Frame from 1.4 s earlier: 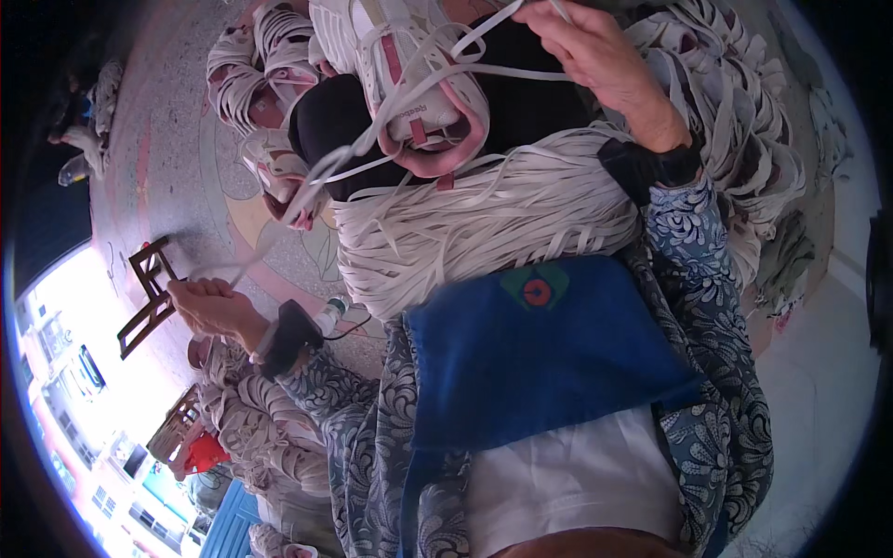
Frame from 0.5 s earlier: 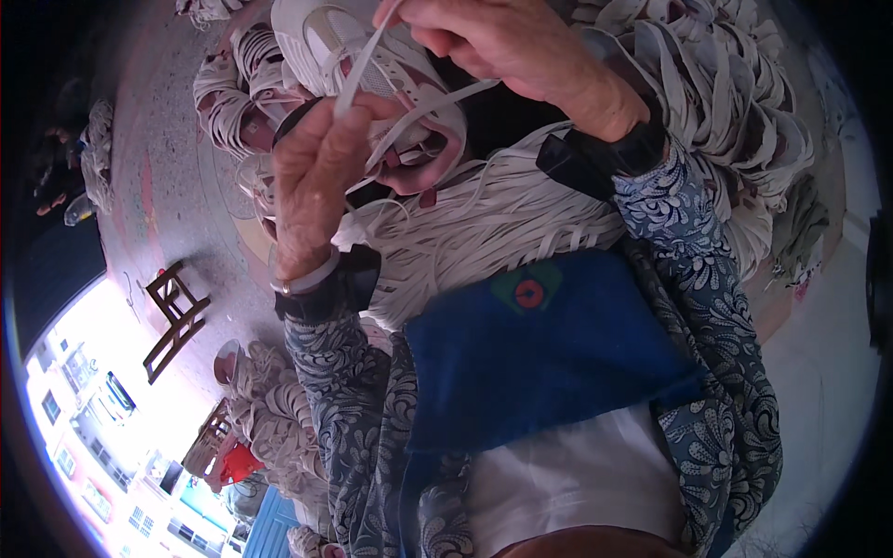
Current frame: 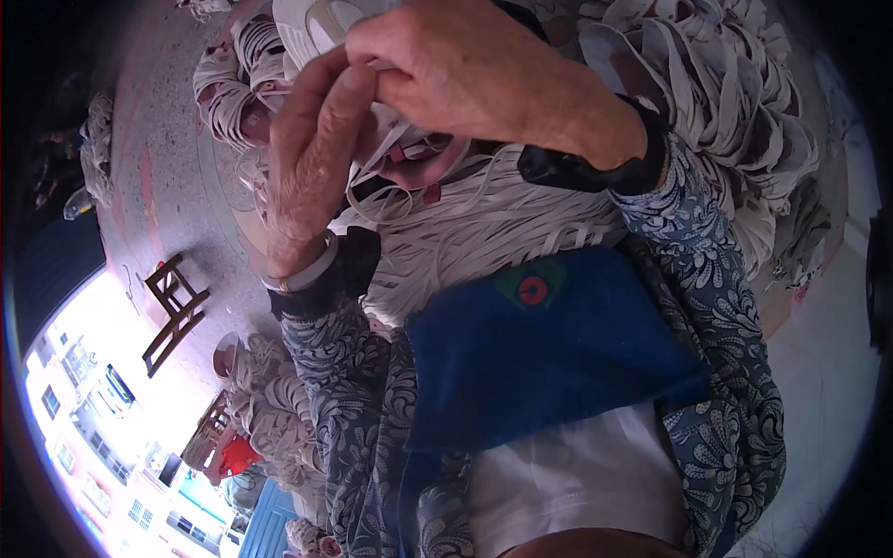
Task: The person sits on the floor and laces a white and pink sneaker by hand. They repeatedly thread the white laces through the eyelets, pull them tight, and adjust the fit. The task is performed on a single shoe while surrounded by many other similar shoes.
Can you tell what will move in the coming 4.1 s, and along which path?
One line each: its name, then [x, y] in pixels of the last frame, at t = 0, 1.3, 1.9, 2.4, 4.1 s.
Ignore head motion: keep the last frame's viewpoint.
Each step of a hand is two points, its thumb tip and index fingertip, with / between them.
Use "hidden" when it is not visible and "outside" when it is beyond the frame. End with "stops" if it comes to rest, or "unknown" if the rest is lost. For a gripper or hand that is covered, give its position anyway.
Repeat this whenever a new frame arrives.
white shoelace: [380, 98] hidden [406, 109] [413, 104] [384, 73]
white and pink sneaker: [412, 139] [412, 139] [412, 139] [391, 102] [374, 86]
left hand: [361, 80]/[366, 54] [238, 179]/[226, 152] [363, 134]/[332, 97] [370, 113]/[360, 112] [408, 105]/[360, 93]

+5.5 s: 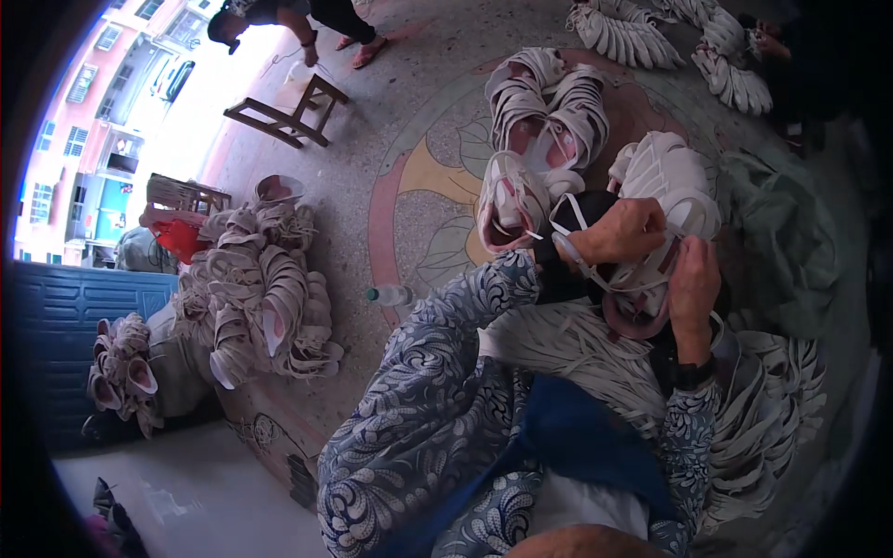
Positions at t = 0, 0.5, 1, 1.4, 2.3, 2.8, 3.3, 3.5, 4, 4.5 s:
white shoelace: [659, 258] [653, 266] [654, 273] [654, 264] [637, 244] [655, 270] [669, 248] [667, 246] [658, 257] [682, 248]
white and pink sneaker: [659, 265] [659, 266] [661, 268] [666, 268] [682, 273] [708, 297] [717, 303] stops
left hand: [659, 241]/[653, 224] [668, 240]/[668, 232] [667, 243]/[666, 225] [654, 241]/[657, 226] [650, 222]/[660, 215] [641, 184]/[651, 185] [653, 253]/[654, 252] [649, 254]/[649, 249] [639, 263]/[641, 263] [670, 265]/[679, 240]
right hand: [682, 245]/[686, 242] [668, 281]/[689, 254] [681, 284]/[689, 252] [681, 283]/[692, 254] [665, 231]/[667, 220] [686, 250]/[673, 244] [684, 250]/[659, 234] [701, 255]/[680, 232] [699, 257]/[680, 240] [689, 259]/[687, 249]

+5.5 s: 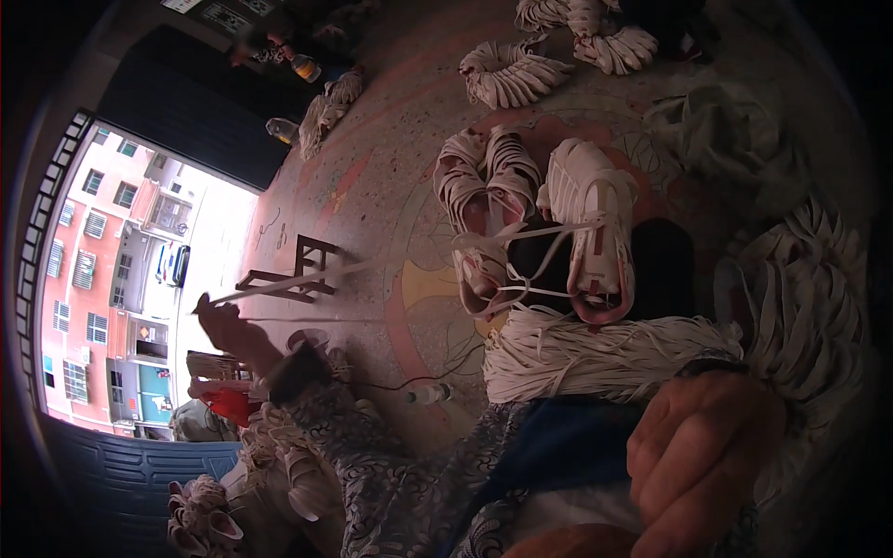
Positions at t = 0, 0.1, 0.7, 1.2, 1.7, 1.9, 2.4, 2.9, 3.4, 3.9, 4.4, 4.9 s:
white shoelace: [509, 240] [510, 240] [500, 269] [542, 259] [577, 241] [576, 247] [614, 264] [610, 226] [612, 218] stops
left hand: [219, 301]/[213, 288] [216, 307]/[208, 295] [208, 340]/[203, 330] [343, 260]/[353, 244] [600, 266]/[607, 263] [600, 265]/[605, 263] [598, 268]/[609, 266] [324, 249]/[318, 236] [569, 222]/[571, 231] [572, 207]/[571, 204] [562, 229]/[565, 225] [574, 223]/[574, 221]
right hand: outside/[633, 542] outside/[640, 535] [656, 556]/[623, 540] [658, 535]/[638, 503] [617, 274]/[618, 258] [598, 272]/[602, 251] [640, 222]/[630, 227] unknown

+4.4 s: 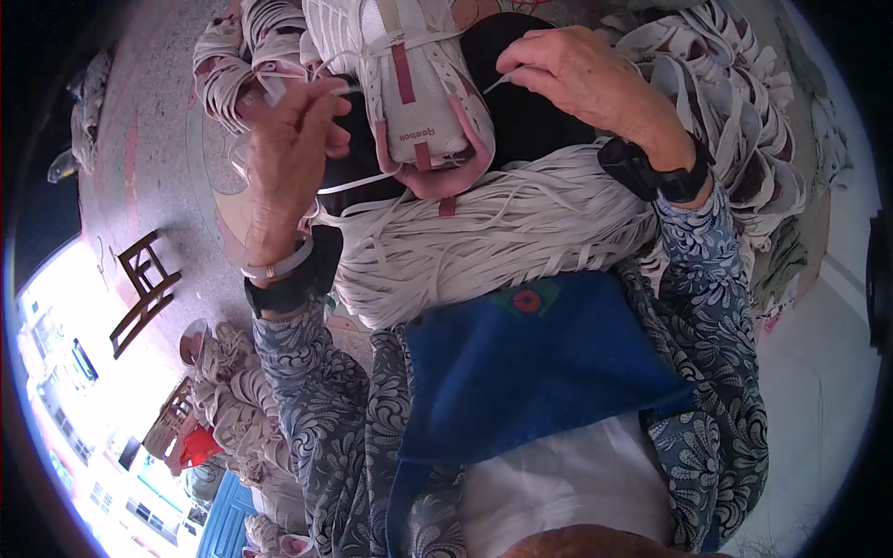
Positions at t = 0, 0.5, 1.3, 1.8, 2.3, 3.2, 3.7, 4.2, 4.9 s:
white shoelace: [405, 45] [400, 42] [399, 44] [401, 39] [404, 38] [417, 30] [444, 36] [379, 37] [391, 39]
white and pink sneaker: [424, 100] [424, 100] [424, 100] [424, 100] [428, 96] [432, 80] [446, 76] [426, 79] [425, 84]
left hand: [331, 93]/[337, 83] [349, 74]/[350, 69] [355, 54]/[355, 49] [359, 50]/[356, 53] [406, 69]/[375, 41] [416, 46]/[400, 42] [439, 64]/[426, 48] [401, 63]/[390, 43] [390, 72]/[376, 41]
right hand: [511, 72]/[506, 58] [500, 57]/[498, 41] [450, 25]/[461, 26] [437, 24]/[467, 32] [448, 92]/[464, 45] [478, 50]/[431, 19] [478, 64]/[448, 29] [412, 47]/[408, 39] [413, 58]/[408, 50]

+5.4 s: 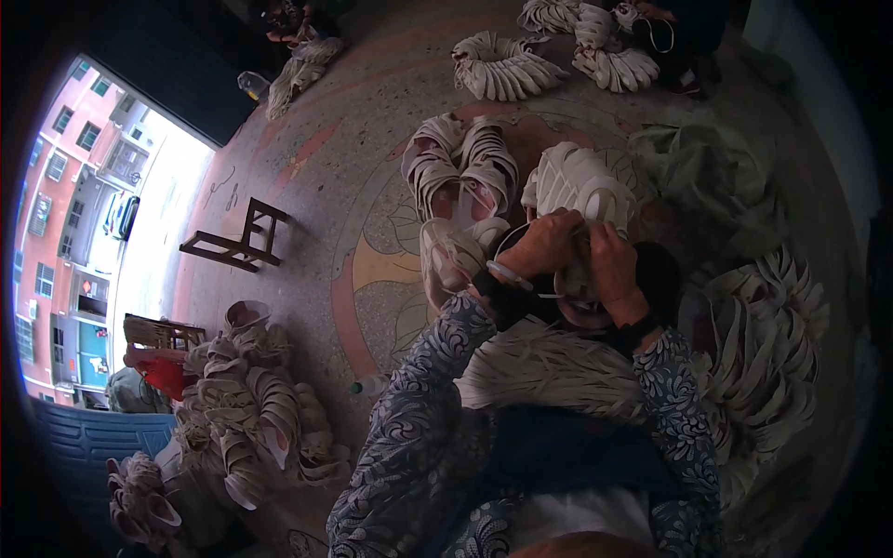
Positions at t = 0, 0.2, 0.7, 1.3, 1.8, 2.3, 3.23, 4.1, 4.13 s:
white shoelace: [583, 226] [584, 225] [584, 231] [618, 283] [603, 341] [597, 291] [601, 309] [597, 244] [597, 243]
left hand: [573, 245]/[577, 231] [576, 242]/[580, 229] [573, 243]/[571, 224] [634, 377]/[640, 367] [595, 274]/[610, 298] [580, 261]/[587, 280] [605, 325]/[594, 355] [311, 283]/[315, 279] [298, 290]/[302, 286]
right hand: [588, 238]/[591, 235] [588, 238]/[592, 233] [593, 252]/[597, 252] [633, 300]/[618, 310] [609, 427]/[607, 423] [609, 291]/[622, 264] [615, 266]/[612, 270] [689, 259]/[681, 261] [692, 258]/[684, 261]

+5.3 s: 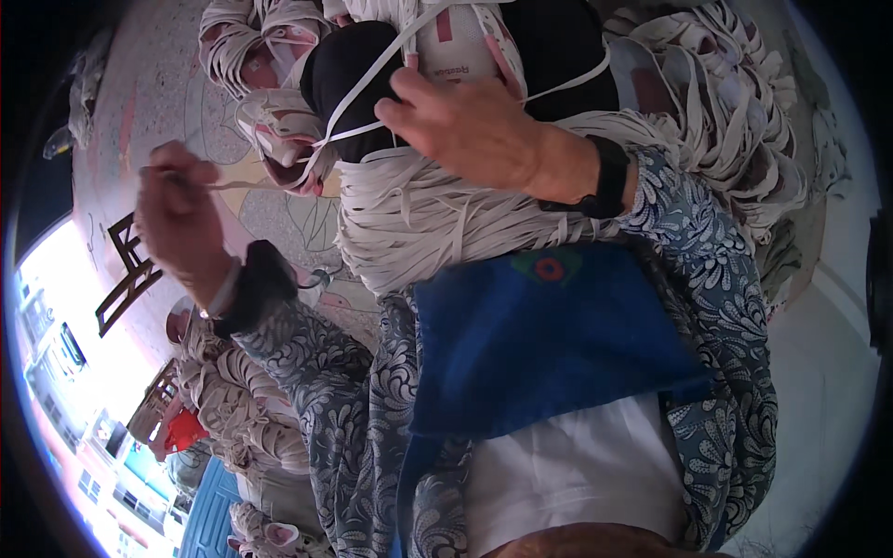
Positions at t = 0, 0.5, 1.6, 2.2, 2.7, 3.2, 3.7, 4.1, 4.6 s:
white shoelace: [377, 77] [398, 43] [435, 4] outside outside outside outside outside [457, 3]
white and pink sneaker: [460, 49] [460, 49] [460, 49] [460, 49] [457, 47] [464, 45] [465, 42] [465, 41] [458, 24]
left hand: [132, 177]/[166, 199] [354, 86]/[356, 67] [377, 36]/[375, 31] [389, 9]/[393, 11] [386, 12]/[391, 15] [402, 8]/[402, 10] [410, 2]/[410, 5] [409, 4]/outside [411, 14]/[409, 7]
right hand: [414, 130]/[405, 113] [471, 86]/[475, 79] outside outside/[505, 1] [480, 19]/outside [502, 22]/outside [507, 20]/outside [491, 22]/[484, 5] [421, 132]/[417, 119]

